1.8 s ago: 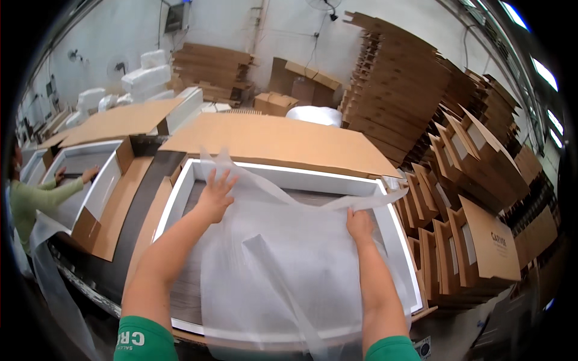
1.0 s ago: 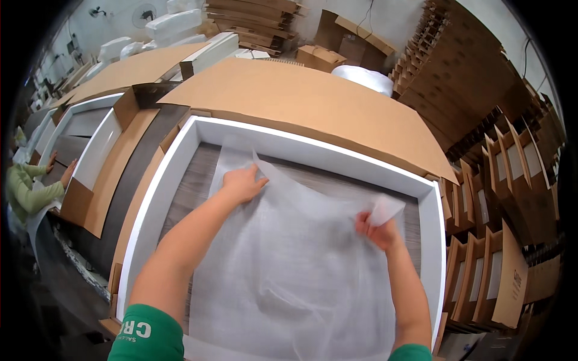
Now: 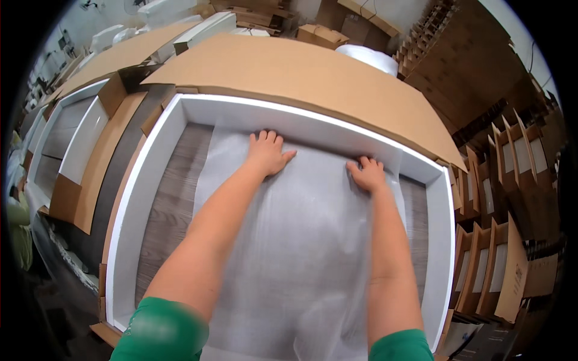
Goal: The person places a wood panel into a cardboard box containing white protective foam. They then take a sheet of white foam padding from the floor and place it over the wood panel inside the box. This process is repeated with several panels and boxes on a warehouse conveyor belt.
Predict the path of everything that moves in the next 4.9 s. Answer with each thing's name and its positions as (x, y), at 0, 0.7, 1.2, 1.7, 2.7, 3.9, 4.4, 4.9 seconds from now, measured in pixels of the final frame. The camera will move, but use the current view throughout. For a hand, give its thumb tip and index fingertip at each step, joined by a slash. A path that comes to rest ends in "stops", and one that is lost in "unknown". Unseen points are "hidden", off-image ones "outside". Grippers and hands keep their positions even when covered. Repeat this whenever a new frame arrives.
translucent white foam sheet: (298, 244) (302, 268) (243, 331) stops
left hand: (291, 150)/(278, 137) outside/(250, 343) outside outside unknown
right hand: (356, 160)/(365, 159) (412, 345)/(419, 332) outside unknown

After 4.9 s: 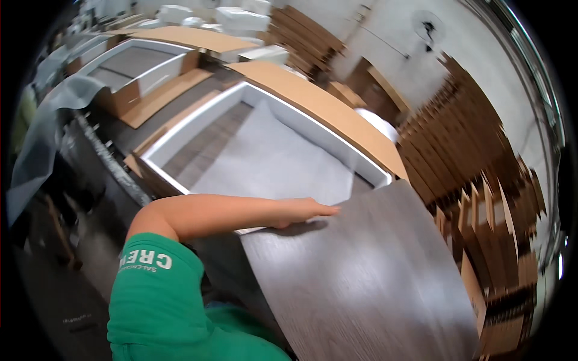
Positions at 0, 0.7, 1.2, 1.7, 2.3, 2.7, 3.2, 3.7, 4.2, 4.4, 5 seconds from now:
grey wood-grain panel: (366, 275) (279, 177) (284, 186) (280, 176) (286, 170) stops
foam-lined cardboard box: (266, 149) (266, 149) (266, 149) (287, 163) (281, 173) (348, 233) (355, 226) (349, 234) (344, 231) stops
left hand: (341, 211)/(330, 223) (197, 119)/(189, 128) (214, 145)/(207, 141) (257, 221)/(270, 198) (356, 299)/(359, 287) (358, 289)/(363, 285) (359, 279)/(363, 268) (360, 283)/(367, 273) (357, 278)/(363, 268) stops

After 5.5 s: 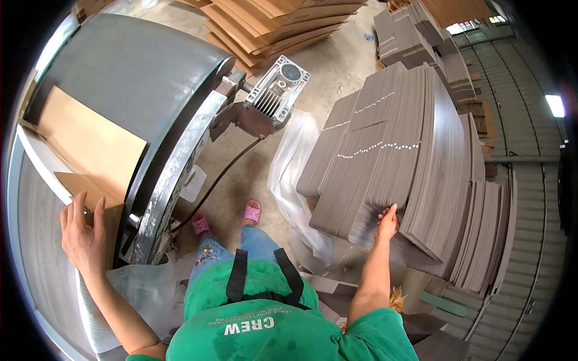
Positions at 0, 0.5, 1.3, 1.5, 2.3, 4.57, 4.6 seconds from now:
foam-lined cardboard box: (50, 226) (53, 237) (51, 220) (47, 237) (49, 280) stops
left hand: (95, 204)/(81, 194) (92, 213)/(79, 201) (88, 219)/(77, 214) (92, 230)/(79, 221) (254, 209)/(241, 198) (285, 31)/(270, 27) (280, 30)/(263, 29)
right hand: (393, 204)/(384, 210) (402, 205)/(391, 210) (402, 205)/(382, 199) (327, 201)/(320, 208) (310, 154)/(310, 152) outside outside

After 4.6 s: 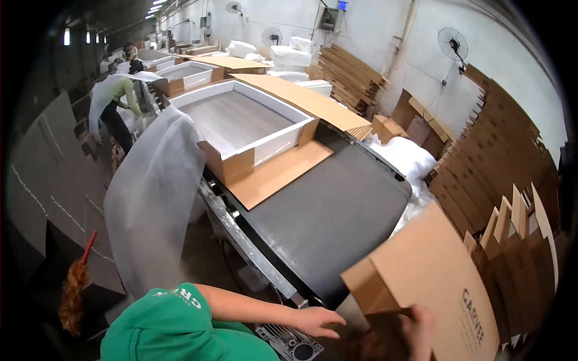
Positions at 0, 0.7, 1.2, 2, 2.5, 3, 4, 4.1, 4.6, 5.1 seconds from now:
foam-lined cardboard box: (438, 287) (367, 238) (357, 226) (361, 231) (363, 178) (359, 250) (365, 279) (364, 276) (371, 279) (382, 264)
left hand: (335, 334)/(341, 324) (303, 238)/(303, 253) (267, 200)/(269, 213) (264, 256)/(274, 250) (266, 264)/(267, 264) (258, 250)/(259, 252) (280, 257)/(298, 250) (278, 257)/(295, 249) (281, 260)/(284, 252) (267, 226)/(272, 222)
right hand: (404, 319)/(410, 315) (315, 297)/(321, 290) (327, 334)/(362, 318) (486, 204)/(501, 172) (435, 149)/(441, 139) (372, 187)/(376, 183) (391, 207)/(396, 201) (388, 208)/(394, 201) (363, 334)/(366, 346) (383, 322)/(384, 330)

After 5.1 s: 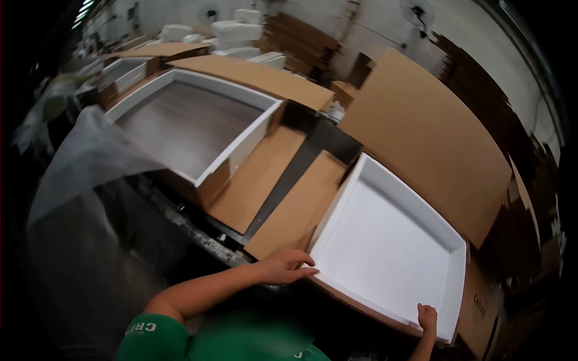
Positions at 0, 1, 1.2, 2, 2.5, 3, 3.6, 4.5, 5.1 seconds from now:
rounded grey wood-grain panel: hidden hidden hidden hidden hidden outside outside (395, 260) (379, 253)
left hand: (311, 273)/(312, 264) (188, 359)/(192, 358) outside outside outside outside (338, 307)/(351, 306) (330, 209)/(338, 213) (344, 234)/(332, 233)
right hand: (419, 305)/(420, 310) (173, 343)/(169, 343) (179, 358)/(177, 358) unknown

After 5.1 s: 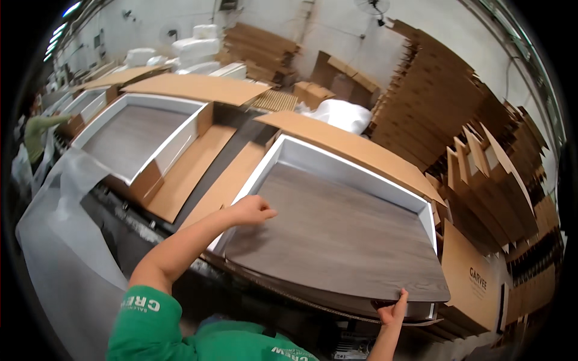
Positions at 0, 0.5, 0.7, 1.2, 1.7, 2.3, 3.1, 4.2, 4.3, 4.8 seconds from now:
foam-lined cardboard box: (330, 217) (328, 223) (332, 224) (323, 223) (310, 212) (310, 212) hidden hidden hidden hidden
rounded grey wood-grain panel: (334, 235) (332, 227) (334, 229) (329, 230) (310, 217) (310, 217) hidden hidden hidden hidden
translucent white foam sheet: hidden hidden hidden hidden (128, 246) (128, 246) (128, 246) (128, 246) (119, 241) (120, 237)
left hand: (274, 215)/(263, 217) (320, 285)/(314, 276) (321, 287)/(313, 277) (328, 304)/(305, 303) (328, 291)/(309, 292) (167, 304)/(167, 305) (147, 276)/(147, 274) (146, 267)/(144, 265) (143, 262)/(141, 259) (134, 242)/(135, 241)
right hand: (402, 287)/(392, 283) (413, 276)/(408, 270) (409, 280)/(404, 273) (385, 278)/(384, 266) (357, 277)/(346, 277) (235, 278)/(231, 277) (173, 246)/(169, 241) (160, 243)/(157, 240) stops

